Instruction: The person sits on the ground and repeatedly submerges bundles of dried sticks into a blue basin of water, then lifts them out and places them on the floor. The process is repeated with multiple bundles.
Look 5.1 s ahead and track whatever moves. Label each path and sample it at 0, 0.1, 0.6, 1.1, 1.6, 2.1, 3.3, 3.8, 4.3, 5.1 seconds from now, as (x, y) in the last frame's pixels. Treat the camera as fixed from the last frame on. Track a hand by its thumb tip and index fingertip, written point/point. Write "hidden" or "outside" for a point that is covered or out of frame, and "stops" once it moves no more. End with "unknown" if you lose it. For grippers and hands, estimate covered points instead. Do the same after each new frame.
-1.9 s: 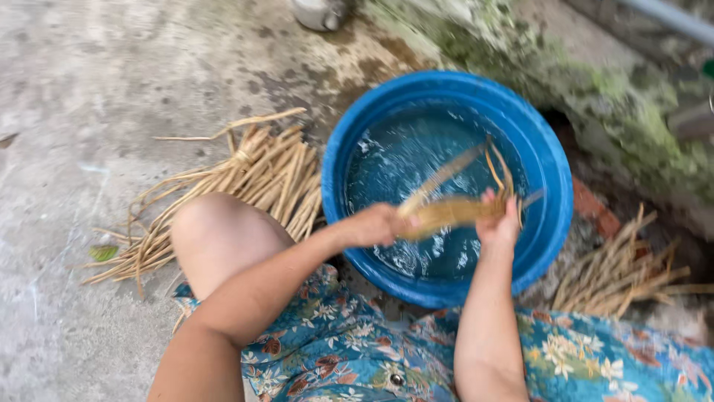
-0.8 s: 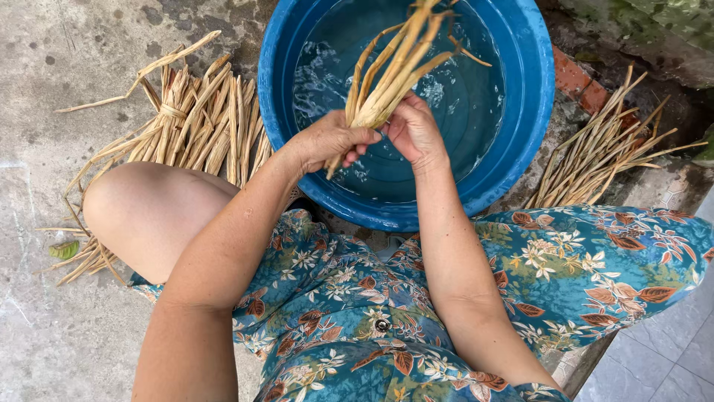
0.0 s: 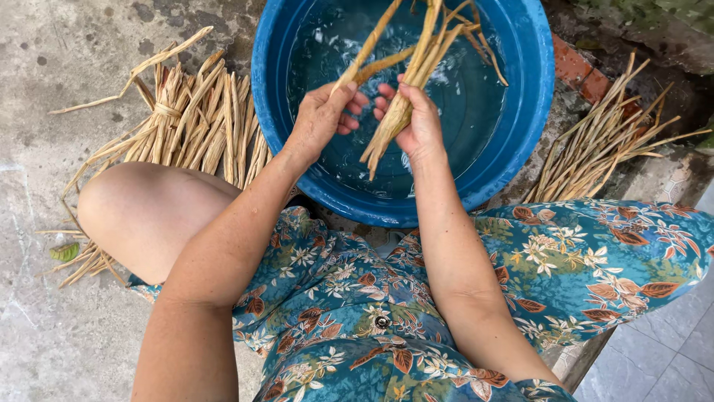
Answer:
bundle of dried tan stalks: (413, 76) (414, 73) (392, 72) (404, 80) (375, 71) (354, 67) (378, 116) (386, 73) hidden hidden
left hand: (352, 86)/(364, 106) (366, 105)/(373, 129) (367, 117)/(370, 94) (371, 133)/(375, 121) (375, 121)/(377, 121) (349, 99)/(367, 113) (365, 145)/(362, 143) (349, 2)/outside (352, 2)/outside outside
right hand: (405, 87)/(400, 80) (406, 85)/(399, 79) (377, 90)/(381, 80) (397, 88)/(393, 83) (383, 94)/(370, 93) (336, 129)/(345, 109) (333, 183)/(343, 187) (458, 149)/(463, 136) (665, 216)/(656, 224) (494, 277)/(497, 280)

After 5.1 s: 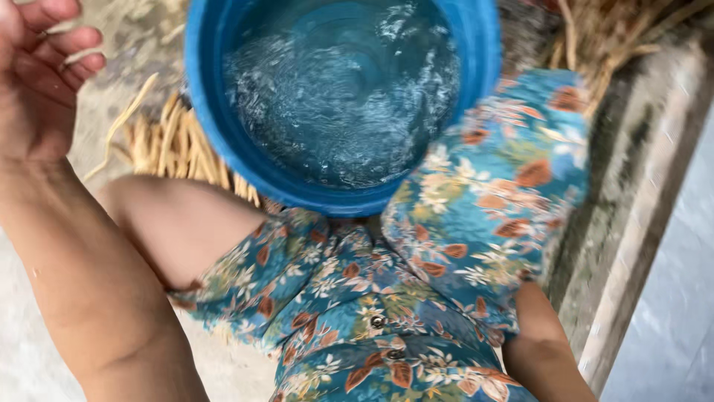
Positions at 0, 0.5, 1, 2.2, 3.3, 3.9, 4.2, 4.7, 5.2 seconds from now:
bundle of dried tan stalks: hidden hidden hidden (98, 199) (312, 95) (332, 91) (315, 109) (337, 77) (328, 86)
left hand: (12, 34)/(42, 19) (217, 224)/(216, 220) (233, 214)/(234, 211) (122, 201)/(122, 200) (336, 123)/(337, 87) (334, 158)/(333, 140) (337, 166)/(333, 151) (332, 117)/(348, 132) (333, 99)/(364, 99)
right hand: (522, 224)/(526, 227) (601, 166)/(601, 160) outside outside (514, 26)/outside (419, 47)/(432, 13) (351, 160)/(367, 121) (334, 124)/(342, 116) (348, 98)/(355, 98)

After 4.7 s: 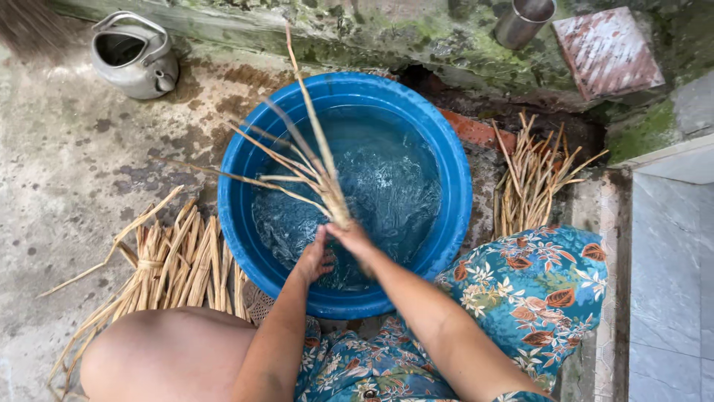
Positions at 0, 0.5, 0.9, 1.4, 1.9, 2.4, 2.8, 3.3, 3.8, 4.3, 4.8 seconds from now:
bundle of dried tan stalks: (329, 190) (322, 197) (315, 194) (345, 194) (338, 193) (336, 193) (340, 197) (380, 228) (334, 217) (337, 209) (351, 210)
left hand: (323, 221)/(335, 233) (325, 207)/(350, 207) (336, 211)/(347, 212) (356, 254)/(346, 245) (328, 197)/(347, 209) (322, 191)/(346, 194) (332, 189)/(349, 189) (386, 257)/(374, 236) (320, 177)/(343, 181) (321, 181)/(340, 176) (350, 185)/(361, 205)
right hand: (325, 226)/(331, 220) (337, 206)/(343, 206) (334, 217)/(339, 205) (345, 207)/(348, 208) (322, 205)/(328, 208) (332, 197)/(337, 189) (339, 197)/(349, 182) (366, 223)/(366, 226) (326, 189)/(327, 181) (332, 185)/(332, 167) (342, 183)/(342, 184)

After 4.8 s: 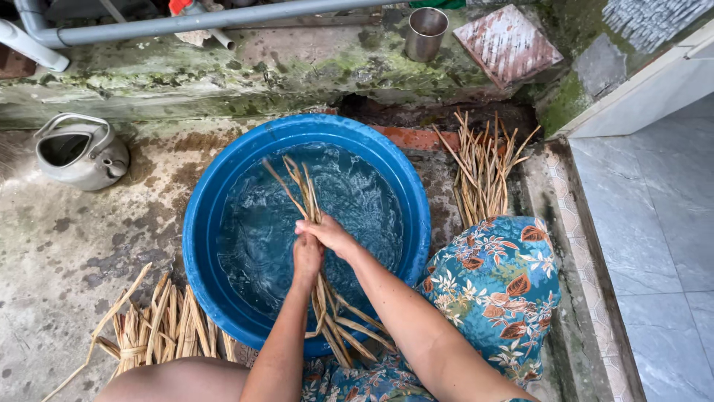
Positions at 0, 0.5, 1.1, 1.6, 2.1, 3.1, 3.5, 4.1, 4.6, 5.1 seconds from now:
bundle of dried tan stalks: (316, 246) (312, 233) (307, 250) (326, 247) (339, 241) (331, 263) (316, 247) (341, 242) (342, 239) (304, 237)
left hand: (308, 223)/(324, 238) (282, 212)/(309, 202) (285, 218)/(307, 207) (325, 223)/(336, 241) (342, 225)/(351, 238) (341, 234)/(346, 249) (321, 230)/(332, 239) (347, 262)/(341, 257) (348, 243)/(354, 253) (299, 219)/(318, 237)
right hand: (300, 223)/(302, 224) (298, 214)/(298, 215) (282, 222)/(286, 201) (318, 201)/(311, 186) (361, 168)/(354, 160) (329, 194)/(325, 194) (403, 171)/(392, 176) (361, 173)/(351, 190) (376, 175)/(369, 173) (358, 172)/(341, 177)

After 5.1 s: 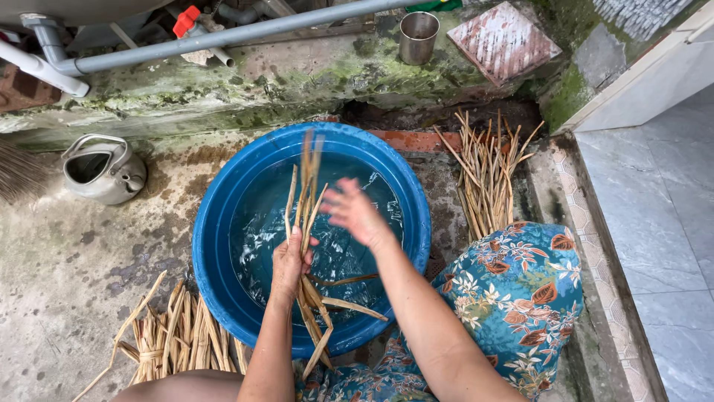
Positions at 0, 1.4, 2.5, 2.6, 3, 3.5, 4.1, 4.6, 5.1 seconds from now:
bundle of dried tan stalks: (301, 246) (317, 227) (316, 212) (326, 213) (336, 215) (301, 223) (298, 228) (307, 229) (308, 218)
left hand: (296, 229)/(316, 246) (324, 242)/(330, 254) (326, 246)/(329, 257) (329, 246)/(335, 259) (340, 247)/(341, 240) (324, 276)/(322, 277) (334, 287)/(337, 290) (330, 275)/(335, 282) (317, 254)/(329, 270)
right hand: (352, 181)/(338, 186) (308, 217)/(304, 214) (307, 219)/(305, 209) (317, 213)/(314, 211) (363, 189)/(343, 193) (320, 287)/(322, 284) (323, 296)/(333, 295) (325, 290)/(324, 287) (311, 250)/(311, 256)

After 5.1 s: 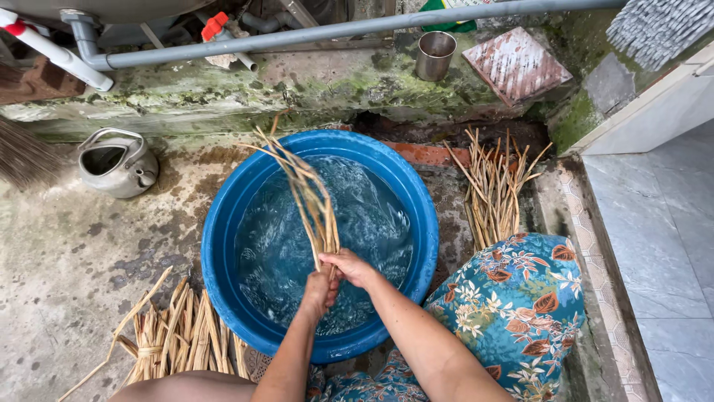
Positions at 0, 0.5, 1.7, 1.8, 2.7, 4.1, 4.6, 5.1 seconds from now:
bundle of dried tan stalks: (319, 223) (334, 227) (347, 239) (360, 245) (319, 231) (323, 236) (296, 229) (292, 224)
left hand: (326, 260)/(336, 276) (328, 278)/(334, 283) (344, 287)/(344, 311) (347, 289)/(347, 311) (322, 275)/(322, 282) (310, 283)/(315, 297) (302, 268)/(306, 270) (301, 265)/(300, 274)
right hand: (320, 255)/(320, 261) (376, 205)/(357, 209) (340, 221)/(338, 225) (366, 205)/(359, 209) (356, 209)/(342, 218) (380, 205)/(385, 209) (304, 245)/(307, 232) (307, 238)/(308, 223)

